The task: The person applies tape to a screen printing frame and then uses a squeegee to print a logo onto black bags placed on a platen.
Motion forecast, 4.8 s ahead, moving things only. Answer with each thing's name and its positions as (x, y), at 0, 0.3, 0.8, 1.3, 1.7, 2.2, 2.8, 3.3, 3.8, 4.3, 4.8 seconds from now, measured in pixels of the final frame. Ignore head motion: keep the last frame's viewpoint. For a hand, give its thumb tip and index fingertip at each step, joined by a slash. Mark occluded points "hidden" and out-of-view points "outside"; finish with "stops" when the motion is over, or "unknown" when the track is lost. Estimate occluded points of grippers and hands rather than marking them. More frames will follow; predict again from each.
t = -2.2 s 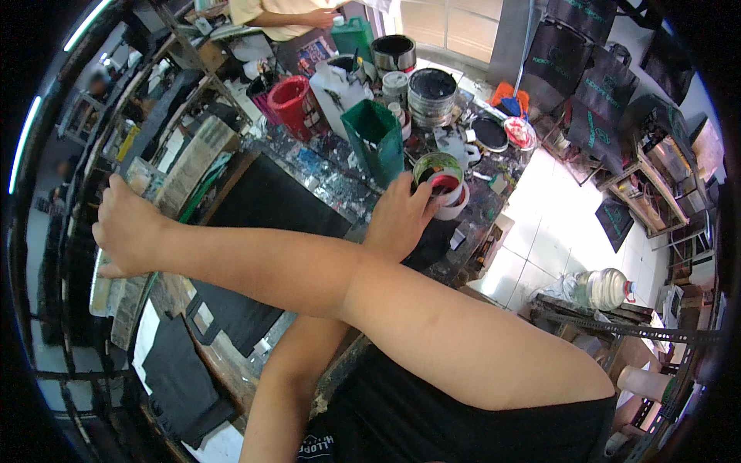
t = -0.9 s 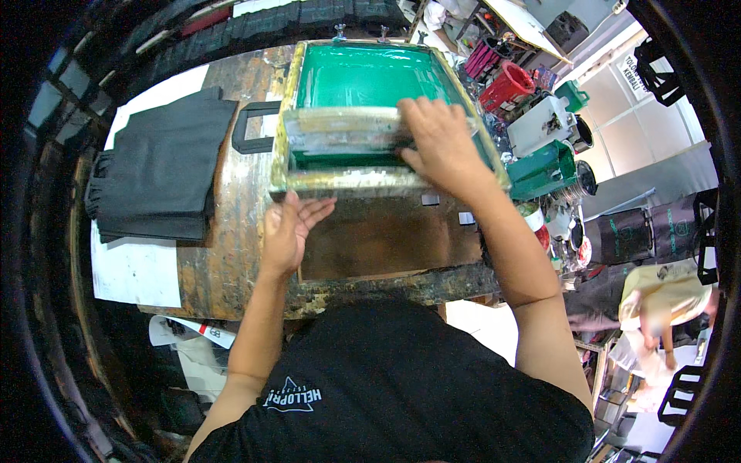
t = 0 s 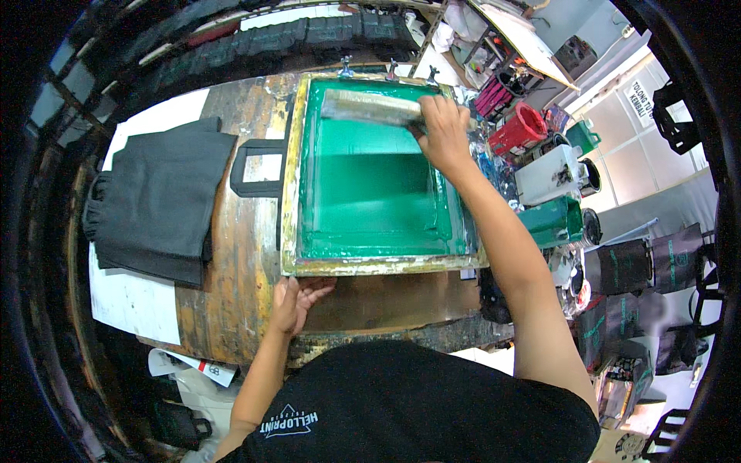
wooden screen printing frame with green mesh: (380, 176) (375, 180) (381, 183) (381, 183) (381, 183) (381, 183) (381, 183) (380, 180) (381, 181) (393, 111) (383, 57)
wooden squeegee: (384, 110) (369, 86) (369, 93) (380, 97) (380, 119) (381, 176) (381, 241) (378, 258) (387, 255) (395, 82) (386, 11)
black tote bag: (255, 168) (255, 168) (255, 168) (255, 168) (255, 168) (255, 168) (255, 168) (255, 168) (255, 168) (255, 168) (369, 170)
left hand: (292, 277)/(309, 265) (280, 275)/(315, 282) (364, 102)/(340, 80) (368, 101)/(339, 92) (368, 123)/(339, 113) (368, 183)/(337, 173) (367, 252)/(337, 240) (316, 279)/(279, 240) (313, 282)/(271, 245) (278, 160)/(224, 132) (301, 215)/(263, 187)
right hand: (416, 129)/(420, 105) (401, 92)/(395, 76) (395, 95)/(389, 83) (410, 110)/(407, 86) (413, 128)/(410, 108) (420, 182)/(417, 164) (426, 243)/(423, 232) (410, 268)/(400, 242) (424, 268)/(410, 240) (429, 81)/(470, 65) (434, 4)/outside

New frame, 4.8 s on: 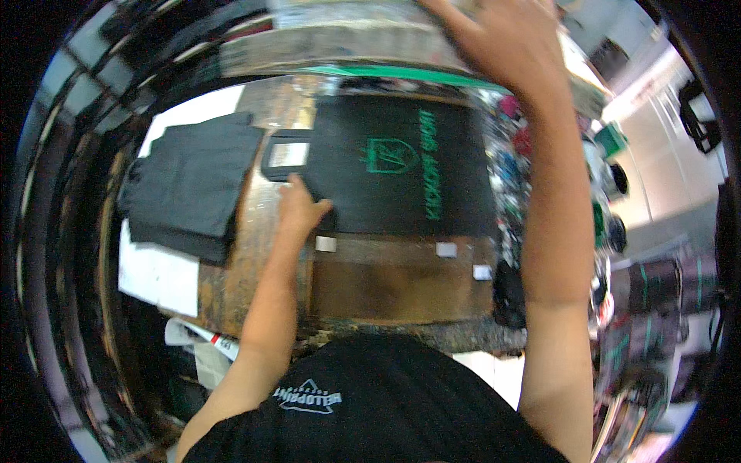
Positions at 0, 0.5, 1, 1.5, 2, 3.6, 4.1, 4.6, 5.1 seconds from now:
wooden screen printing frame with green mesh: (399, 56) (422, 61) (428, 60) (429, 57) (425, 60) (408, 55) (411, 60) stops
wooden squeegee: (388, 12) outside outside outside outside outside (408, 11) (392, 25) (379, 25)
black tote bag: (396, 166) (397, 164) (279, 186) (154, 206) (108, 237) (140, 250) stops
black tote bag: (191, 185) (191, 185) (191, 185) (191, 185) (191, 185) (191, 185) (207, 172) (207, 161) (224, 147)
left hand: (327, 204)/(294, 175) (326, 175)/(313, 148) (159, 164)/(161, 134) (57, 180)/(56, 152) (77, 280)/(63, 283) (230, 225)/(212, 224) (231, 223)/(227, 221) (235, 187)/(229, 187) (288, 158)/(280, 155)
right hand: (427, 1)/outside (450, 0)/outside (475, 2)/outside outside (483, 2)/outside (456, 13)/outside (459, 10)/outside (433, 1)/(484, 15) outside/(476, 19)

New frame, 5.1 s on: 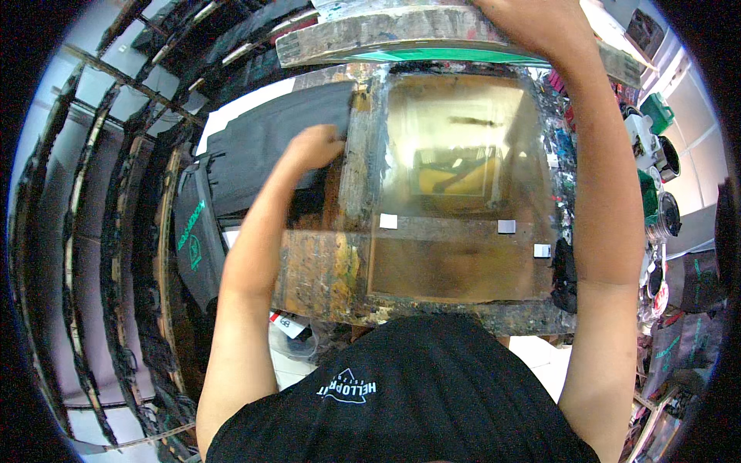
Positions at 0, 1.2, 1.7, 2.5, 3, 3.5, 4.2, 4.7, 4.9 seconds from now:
wooden screen printing frame with green mesh: (446, 39) (448, 56) (442, 55) (459, 42) (438, 33) (454, 90) (459, 148) (460, 150) (463, 156)
wooden squeegee: (405, 5) hidden hidden outside outside (431, 46) (451, 187) (455, 185) (452, 198)
black tote bag: (278, 139) (451, 153) (453, 152) (344, 144) stops
left hand: (343, 143)/(334, 141) (511, 248)/(503, 196) (515, 252)/(508, 200) outside outside (329, 164)/(339, 166) (397, 234)/(363, 197) (399, 241)/(359, 199) (398, 248)/(360, 203)
right hand: outside outside outside outside outside (453, 49)/(493, 19) (471, 200)/(465, 160) (479, 205)/(479, 169) (473, 211)/(469, 182)

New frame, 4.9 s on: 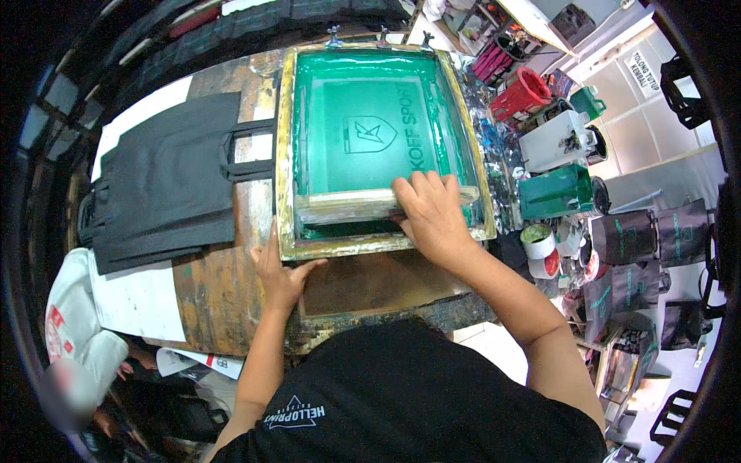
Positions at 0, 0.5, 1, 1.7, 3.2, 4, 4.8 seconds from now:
wooden screen printing frame with green mesh: (380, 150) (378, 157) (375, 155) (381, 147) (381, 147) (381, 147) (392, 130)
wooden squeegee: (380, 205) (365, 85) (359, 55) (371, 56) (375, 172) (386, 229) (408, 121)
left hand: (323, 263)/(274, 219) (326, 272)/(275, 225) (323, 269)/(279, 231) (355, 73)/(330, 39) (353, 182)/(323, 174) (324, 256)/(272, 213) (267, 174)/(225, 144)
right hand: (404, 215)/(399, 187) (386, 96)/(382, 68) (375, 68)/(372, 39) (387, 59)/(377, 46) (423, 176)/(422, 157) (421, 231)/(418, 206) (432, 136)/(457, 96)

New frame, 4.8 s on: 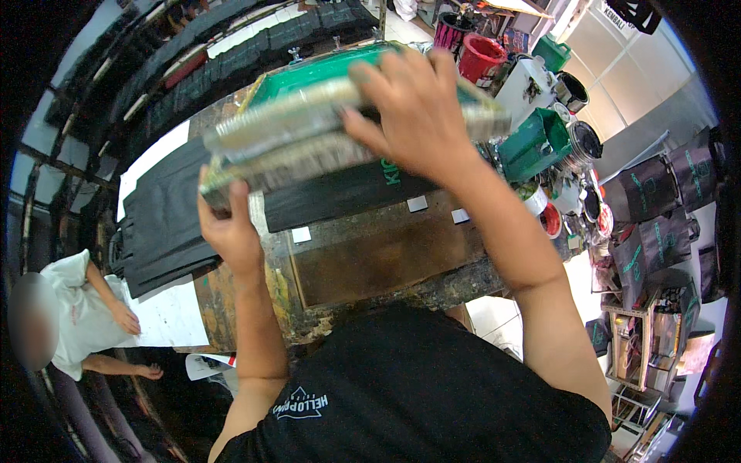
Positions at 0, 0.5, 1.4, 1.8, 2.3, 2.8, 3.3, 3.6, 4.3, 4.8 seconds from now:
wooden screen printing frame with green mesh: (347, 127) (328, 54) (323, 44) (319, 42) (317, 41) (319, 45) (320, 53) (318, 47) (320, 52) (339, 124)
wooden squeegee: (324, 113) (290, 10) (277, 15) (271, 3) (272, 3) (272, 8) (275, 22) (243, 26) (288, 67) (318, 97)
black tote bag: (342, 197) (355, 144) (230, 217) (184, 257) (118, 360) (118, 360) hidden hidden hidden hidden
black tote bag: (168, 220) (168, 220) (168, 220) (168, 220) (168, 220) (181, 210) (319, 162) (339, 151) (352, 152) (234, 170)
left hand: (237, 183)/(208, 169) (290, 217)/(253, 196) (145, 270)/(137, 250) (125, 305)/(115, 315) (241, 206)/(220, 206) (244, 184)/(240, 186) (386, 180)/(376, 160) (382, 195)/(370, 166) (403, 193)/(386, 164) (254, 177)/(235, 158)
right hand: (349, 118)/(360, 79) outside outside outside outside outside outside outside outside (346, 100)/(348, 51)

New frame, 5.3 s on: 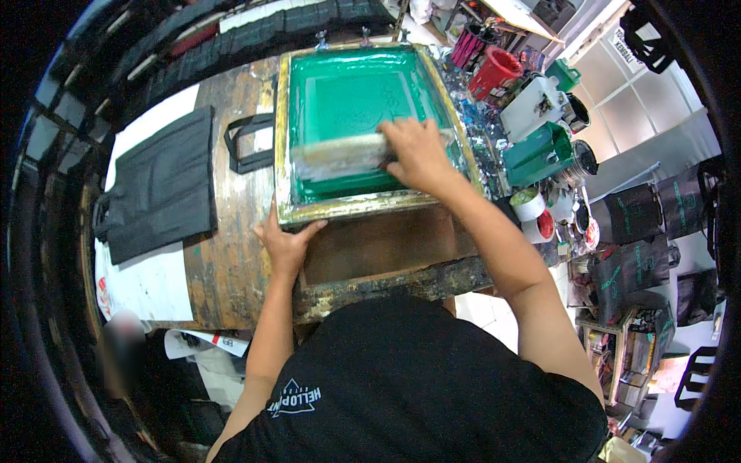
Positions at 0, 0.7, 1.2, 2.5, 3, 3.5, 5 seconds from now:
wooden squeegee: (365, 154) (364, 159) (348, 69) (350, 60) (357, 86) (368, 168) (374, 172)
left hand: (324, 227)/(278, 197) (323, 238)/(277, 204) (325, 243)/(278, 207) (342, 67)/(310, 64) (344, 94)/(310, 91) (355, 181)/(319, 174) (311, 215)/(271, 187)
right hand: (391, 166)/(385, 132) (388, 168)/(380, 139) (366, 78)/(361, 52) (374, 69)/(379, 51) (384, 93)/(390, 81) (412, 172)/(414, 160) (404, 174)/(394, 144)

